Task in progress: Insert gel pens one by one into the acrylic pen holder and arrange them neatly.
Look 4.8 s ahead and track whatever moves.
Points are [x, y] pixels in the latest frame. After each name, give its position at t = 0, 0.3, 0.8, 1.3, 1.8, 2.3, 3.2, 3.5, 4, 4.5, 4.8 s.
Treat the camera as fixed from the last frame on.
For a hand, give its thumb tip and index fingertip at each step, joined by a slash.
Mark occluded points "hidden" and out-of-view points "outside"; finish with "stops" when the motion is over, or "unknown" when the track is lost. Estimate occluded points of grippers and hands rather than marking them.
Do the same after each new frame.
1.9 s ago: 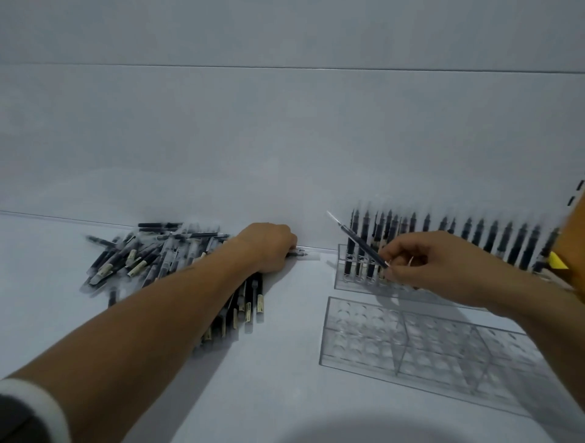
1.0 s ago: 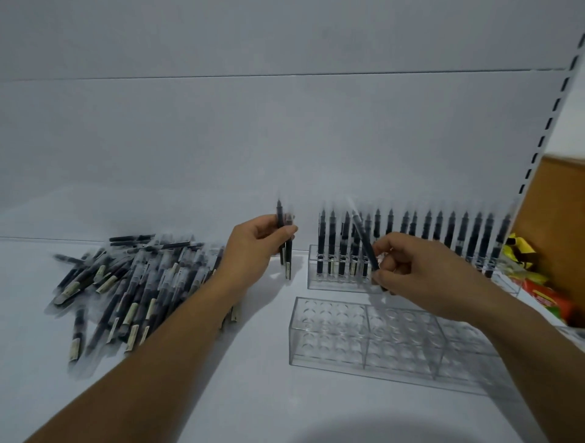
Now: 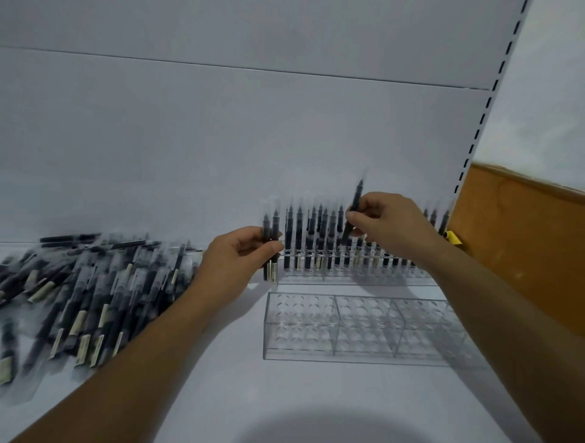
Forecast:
black gel pen: [354, 208] [352, 208] [351, 235] hidden hidden hidden hidden hidden hidden hidden hidden
black gel pen: [275, 242] [276, 246] [278, 249] [347, 216] [382, 204] [369, 214] hidden hidden hidden hidden hidden
black gel pen: [266, 243] [267, 246] [269, 250] [338, 214] [340, 234] [340, 237] [344, 247] [372, 213] [368, 232] [366, 237] hidden
left hand: [280, 244]/[282, 234] [282, 248]/[283, 237] [283, 252]/[285, 241] [353, 217]/[357, 207] [353, 233]/[356, 229] [353, 233]/[357, 229] [358, 238]/[363, 235] [376, 236]/[371, 223] [348, 269]/[331, 243] [346, 268]/[332, 244] [346, 264]/[334, 240]
right hand: [347, 210]/[350, 218] [345, 211]/[350, 219] [338, 238]/[347, 242] [359, 196]/[355, 198] [392, 180]/[391, 188] [375, 189]/[376, 192] [348, 221]/[351, 227] [392, 179]/[389, 187] [362, 207]/[370, 214] [362, 217]/[370, 228] [362, 230]/[374, 243]

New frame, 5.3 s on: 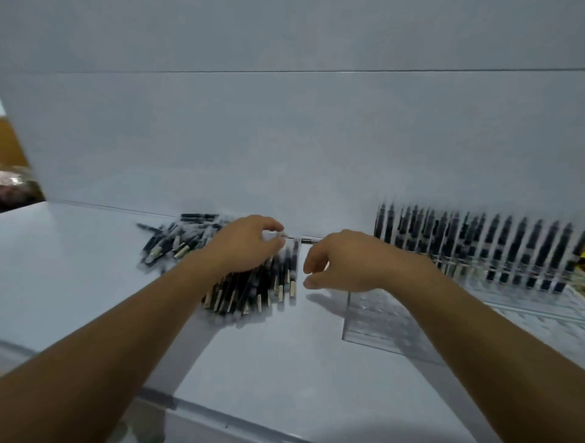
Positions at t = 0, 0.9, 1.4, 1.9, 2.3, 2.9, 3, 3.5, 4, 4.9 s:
black gel pen: hidden [329, 258] [408, 239] [427, 253] [475, 223] [499, 218] [493, 223] [484, 239] [489, 240] hidden
black gel pen: hidden hidden hidden hidden [377, 204] [466, 234] [465, 233] [458, 235] [464, 234] [469, 230]
black gel pen: hidden hidden hidden [314, 220] [377, 178] [467, 221] [461, 220] [455, 221] [457, 220] [467, 220]
left hand: [285, 237]/[283, 228] [300, 246]/[290, 236] [304, 250]/[300, 247] [321, 220]/[317, 225] [382, 178]/[390, 181] [471, 229]/[476, 231] [468, 225]/[476, 227] [467, 223]/[470, 227] [466, 224]/[467, 225] [478, 227]/[482, 231]
right hand: [301, 279]/[303, 276] [330, 260]/[329, 256] [406, 255]/[402, 244] [419, 268]/[421, 260] [464, 221]/[469, 224] [495, 213]/[496, 209] [486, 221]/[488, 219] [479, 235]/[496, 248] [478, 238]/[493, 254] [486, 230]/[478, 230]

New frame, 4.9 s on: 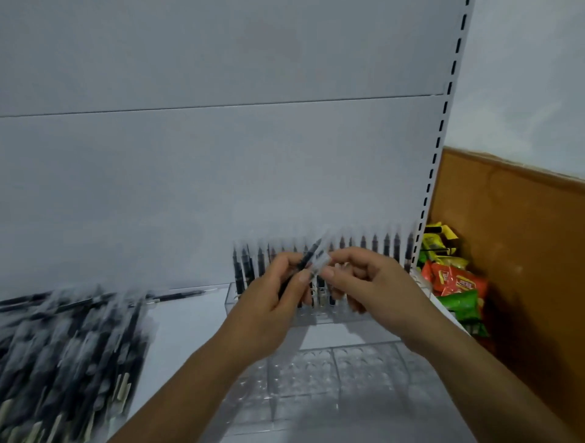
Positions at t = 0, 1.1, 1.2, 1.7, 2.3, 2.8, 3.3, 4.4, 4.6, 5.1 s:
black gel pen: [306, 274] [357, 242] [357, 243] [353, 267] hidden hidden hidden hidden hidden hidden
black gel pen: [303, 263] [298, 258] [299, 258] [306, 260] [343, 251] [363, 252] [362, 267] hidden hidden hidden
black gel pen: [180, 295] [180, 295] [180, 295] [180, 295] [180, 295] [180, 295] [180, 295] [174, 307] [184, 307] [196, 279]
left hand: [310, 271]/[319, 270] [296, 263]/[302, 266] [297, 263]/[303, 269] [302, 267]/[308, 277] [327, 280]/[326, 259] [315, 318]/[309, 281] [314, 316]/[309, 282] [112, 357]/[117, 322] [117, 350]/[118, 322] [146, 318]/[130, 323]
right hand: [322, 269]/[318, 267] [365, 214]/[369, 214] [362, 213]/[367, 213] [346, 255]/[353, 256] [363, 232]/[359, 237] [362, 229]/[370, 230] [355, 260]/[371, 270] [185, 311]/[184, 309] [173, 321]/[184, 307] [190, 295]/[183, 290]

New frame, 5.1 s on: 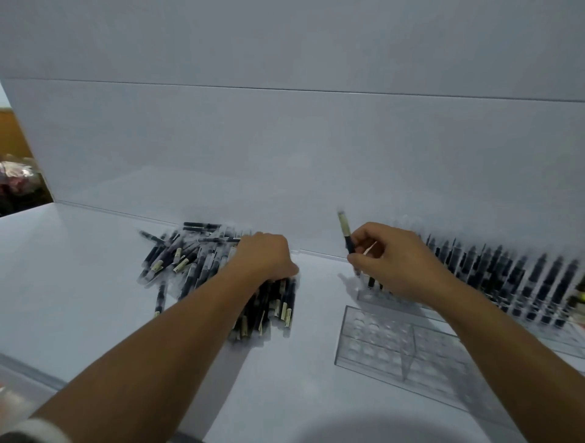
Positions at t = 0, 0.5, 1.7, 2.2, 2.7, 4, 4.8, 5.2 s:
black gel pen: [349, 244] [385, 270] [385, 276] [421, 247] [542, 257] [534, 283] [534, 285] hidden
black gel pen: hidden hidden [303, 268] [340, 225] [453, 231] [487, 252] stops
black gel pen: hidden hidden hidden [344, 244] [464, 235] [505, 258] stops
left hand: [291, 265]/[278, 265] [304, 265]/[295, 262] [312, 269]/[299, 275] [352, 221]/[358, 230] [474, 226]/[480, 231] [511, 258]/[518, 254] [515, 261]/[518, 262] [513, 261]/[518, 260]
right hand: [348, 255]/[347, 249] [376, 280]/[377, 278] [379, 284]/[378, 280] [409, 254]/[411, 252] [530, 259]/[526, 241] [516, 282]/[537, 302] [516, 276]/[539, 287] [533, 276]/[542, 288]

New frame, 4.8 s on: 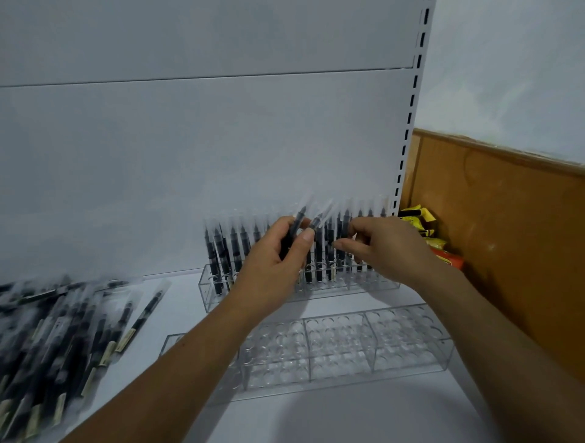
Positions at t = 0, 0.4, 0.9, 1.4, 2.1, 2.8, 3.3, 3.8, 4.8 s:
black gel pen: [292, 230] [292, 230] [348, 217] [362, 230] hidden hidden hidden hidden hidden
black gel pen: [309, 230] [308, 230] [309, 239] [309, 237] [319, 246] [376, 226] [364, 239] hidden hidden
black gel pen: [143, 319] [143, 319] [143, 319] [143, 319] [143, 319] [143, 319] [143, 319] [148, 310] [159, 291]
left hand: [312, 230]/[318, 229] [311, 230]/[317, 227] [322, 236]/[323, 232] [321, 232]/[322, 236] [347, 263]/[333, 238] [354, 284]/[346, 264] [353, 286]/[347, 265] [239, 271]/[239, 245] [132, 333]/[135, 301]
right hand: [332, 239]/[350, 242] [336, 236]/[350, 244] [363, 201]/[353, 209] [362, 207]/[366, 210] [329, 245]/[321, 239] [375, 202]/[380, 206] [352, 228]/[365, 230] [292, 256]/[309, 262] [145, 287]/[146, 279]

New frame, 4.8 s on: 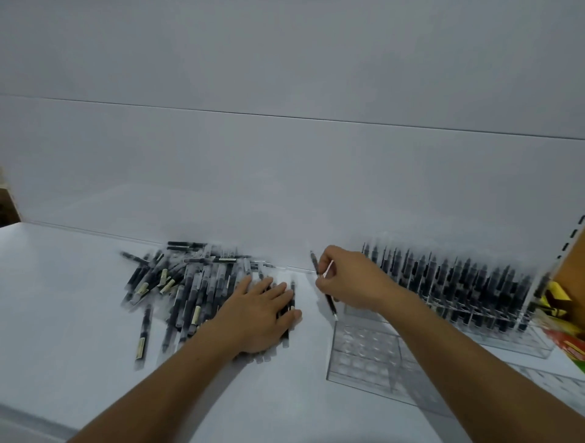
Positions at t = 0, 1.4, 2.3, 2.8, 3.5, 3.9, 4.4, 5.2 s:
black gel pen: [324, 284] [370, 301] [411, 274] [578, 257] [563, 279] [547, 303] hidden hidden
black gel pen: hidden [307, 297] [347, 242] [518, 260] [511, 276] [513, 277] [526, 283] [539, 303]
black gel pen: hidden [295, 307] [333, 257] [495, 274] [491, 292] [491, 293] [498, 301] [491, 294]
left hand: [297, 309]/[293, 285] [313, 298]/[297, 294] [345, 252]/[340, 245] [510, 277]/[502, 264] [509, 290]/[500, 277] [511, 291]/[501, 277] [516, 302]/[514, 290] [503, 292]/[501, 281]
right hand: [317, 277]/[319, 271] [357, 306]/[356, 304] [390, 274]/[391, 273] [548, 263]/[550, 259] [543, 280]/[549, 278] [521, 302]/[531, 310] [519, 288]/[518, 293] [536, 297]/[542, 307]

